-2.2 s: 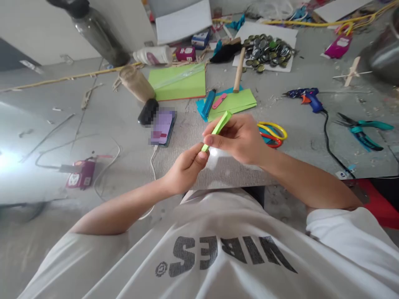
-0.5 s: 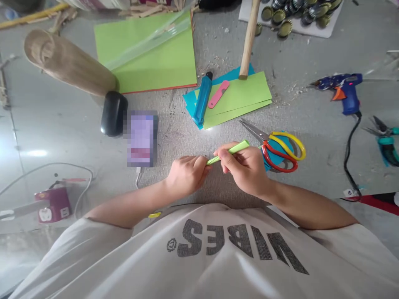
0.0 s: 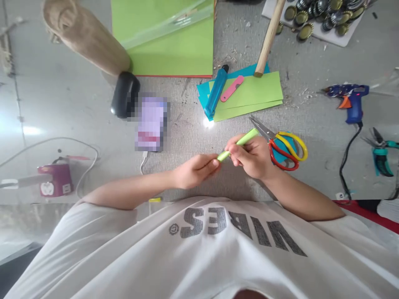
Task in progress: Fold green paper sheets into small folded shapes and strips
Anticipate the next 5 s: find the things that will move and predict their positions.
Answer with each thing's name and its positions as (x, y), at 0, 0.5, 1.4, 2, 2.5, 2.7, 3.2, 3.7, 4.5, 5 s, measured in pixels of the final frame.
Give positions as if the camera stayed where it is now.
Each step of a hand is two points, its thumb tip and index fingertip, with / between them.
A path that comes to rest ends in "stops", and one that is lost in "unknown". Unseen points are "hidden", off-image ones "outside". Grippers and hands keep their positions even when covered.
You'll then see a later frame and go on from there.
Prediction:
small green paper sheet: (224, 154) (230, 159) (222, 158) (223, 150) (211, 167) (212, 161) (209, 146) (214, 151) (218, 150) (211, 150)
left hand: (229, 162)/(209, 174) (230, 169)/(209, 176) (238, 155)/(222, 164) (225, 151)/(214, 153) (231, 155)/(228, 158) (217, 148)/(223, 140) (205, 131)/(210, 130) (210, 133)/(215, 136) (221, 156)/(236, 154) (221, 153)/(232, 136)
right hand: (222, 150)/(227, 158) (237, 159)/(233, 161) (225, 142)/(228, 149) (215, 145)/(223, 151) (227, 146)/(229, 145) (221, 143)/(224, 138) (206, 170)/(208, 161) (206, 177)/(212, 178) (198, 181)/(204, 180) (206, 182)/(213, 184)

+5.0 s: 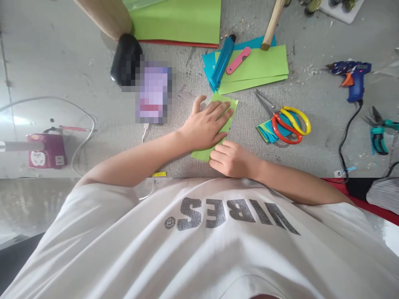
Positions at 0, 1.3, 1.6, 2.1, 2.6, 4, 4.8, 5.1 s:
small green paper sheet: (214, 127) (207, 122) (207, 122) (204, 122) (198, 116) stops
left hand: (223, 132)/(235, 115) (228, 151)/(232, 107) (229, 150)/(231, 106) (228, 145)/(228, 102) (222, 139)/(221, 98) unknown
right hand: (208, 158)/(215, 163) (223, 166)/(222, 160) (222, 164)/(222, 157) (224, 158)/(222, 153) (226, 153)/(218, 147) (225, 151)/(219, 147) (222, 138)/(223, 146) (220, 141)/(220, 147)

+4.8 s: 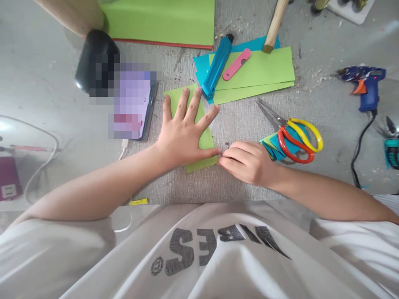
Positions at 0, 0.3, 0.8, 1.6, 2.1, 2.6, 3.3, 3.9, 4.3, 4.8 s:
small green paper sheet: (192, 129) (191, 129) (190, 129) (192, 129) (191, 129) (190, 129) (201, 139) (196, 186) (195, 178) (193, 180)
left hand: (221, 151)/(217, 107) (221, 149)/(218, 106) (221, 151)/(218, 106) (220, 150)/(217, 107) (221, 150)/(218, 107) (219, 148)/(217, 107) (214, 139)/(214, 126) (216, 168)/(212, 170) (210, 162)/(215, 160) (211, 164)/(219, 157)
right hand: (220, 155)/(221, 164) (217, 159)/(217, 165) (217, 157)/(217, 165) (224, 167)/(219, 166) (222, 167)/(214, 166) (216, 163)/(215, 165) (224, 159)/(222, 165) (225, 172)/(224, 175) (214, 166)/(222, 170) (217, 165)/(215, 166)

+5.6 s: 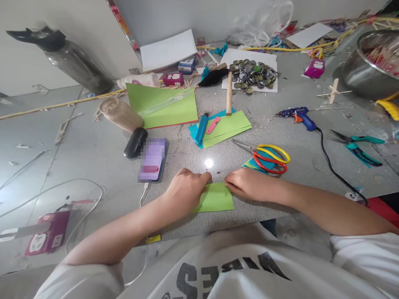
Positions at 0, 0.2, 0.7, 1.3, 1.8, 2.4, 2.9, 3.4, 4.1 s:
small green paper sheet: (203, 198) (199, 189) (197, 177) (196, 178) (198, 179) (200, 221) (208, 213) (206, 208) (206, 210)
left hand: (193, 187)/(203, 184) (194, 179)/(204, 179) (198, 170)/(209, 171) (197, 171)/(208, 170) (197, 170)/(208, 169) (214, 192)/(212, 196) (222, 186)/(221, 194) (219, 181)/(221, 187) (217, 182)/(218, 190)
right hand: (225, 185)/(232, 193) (227, 185)/(237, 192) (226, 182)/(233, 191) (224, 182)/(227, 189) (221, 183)/(230, 186) (218, 185)/(228, 188) (219, 187)/(229, 189) (218, 180)/(225, 189) (221, 184)/(224, 189)

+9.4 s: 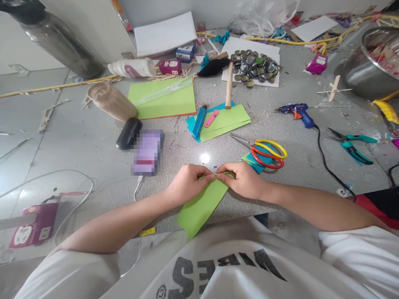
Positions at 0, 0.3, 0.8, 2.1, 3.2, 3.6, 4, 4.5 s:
small green paper sheet: (202, 203) (203, 200) (205, 197) (202, 192) (203, 193) (203, 192) (201, 190) (204, 183)
left hand: (213, 176)/(212, 185) (214, 173)/(211, 183) (214, 172)/(216, 178) (215, 174)/(215, 176) (217, 175)/(219, 176) (217, 174)/(218, 175) (216, 174)/(217, 176) (212, 170)/(215, 170)
right hand: (215, 176)/(216, 181) (215, 174)/(217, 180) (216, 172)/(217, 176) (213, 170)/(216, 173) (211, 170)/(218, 174) (213, 167)/(219, 171) (214, 166)/(219, 171) (216, 164)/(220, 166)

